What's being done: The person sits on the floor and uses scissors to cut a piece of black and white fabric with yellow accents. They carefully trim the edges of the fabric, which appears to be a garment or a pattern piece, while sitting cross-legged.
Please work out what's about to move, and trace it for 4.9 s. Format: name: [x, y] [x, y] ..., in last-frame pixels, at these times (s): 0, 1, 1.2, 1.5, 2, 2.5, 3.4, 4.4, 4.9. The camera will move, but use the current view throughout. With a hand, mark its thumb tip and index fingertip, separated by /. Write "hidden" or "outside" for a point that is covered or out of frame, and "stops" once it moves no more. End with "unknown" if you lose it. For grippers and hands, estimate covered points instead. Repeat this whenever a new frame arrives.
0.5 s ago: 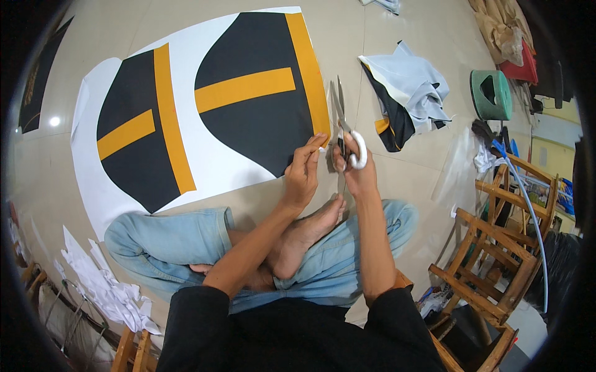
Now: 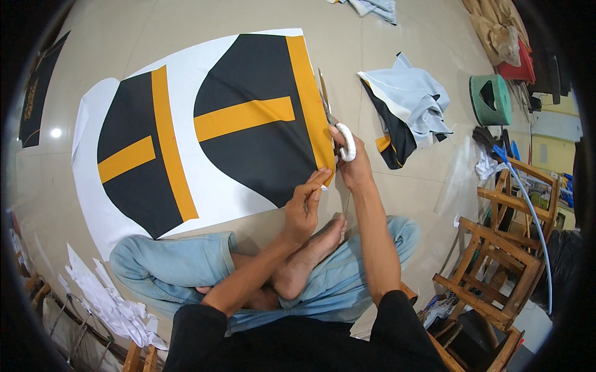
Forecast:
white-handled scissors: [333, 122] [340, 166] [339, 165] [329, 160] [330, 153] [327, 153] [326, 154] [329, 144] [327, 141]
white fabric sheet with black and yellow panels: [199, 130] [204, 141] [204, 145] [205, 145] [206, 146] stops
left hand: [318, 190]/[320, 185] [306, 153]/[306, 128] [308, 159]/[306, 133] [317, 166]/[320, 139] stops
right hand: [332, 129]/[327, 122] [341, 176]/[333, 162] [339, 174]/[333, 161] [325, 168]/[324, 155] [322, 162]/[327, 148] [320, 163]/[325, 148] [318, 164]/[323, 150] [322, 151]/[326, 140] [320, 150]/[324, 137]

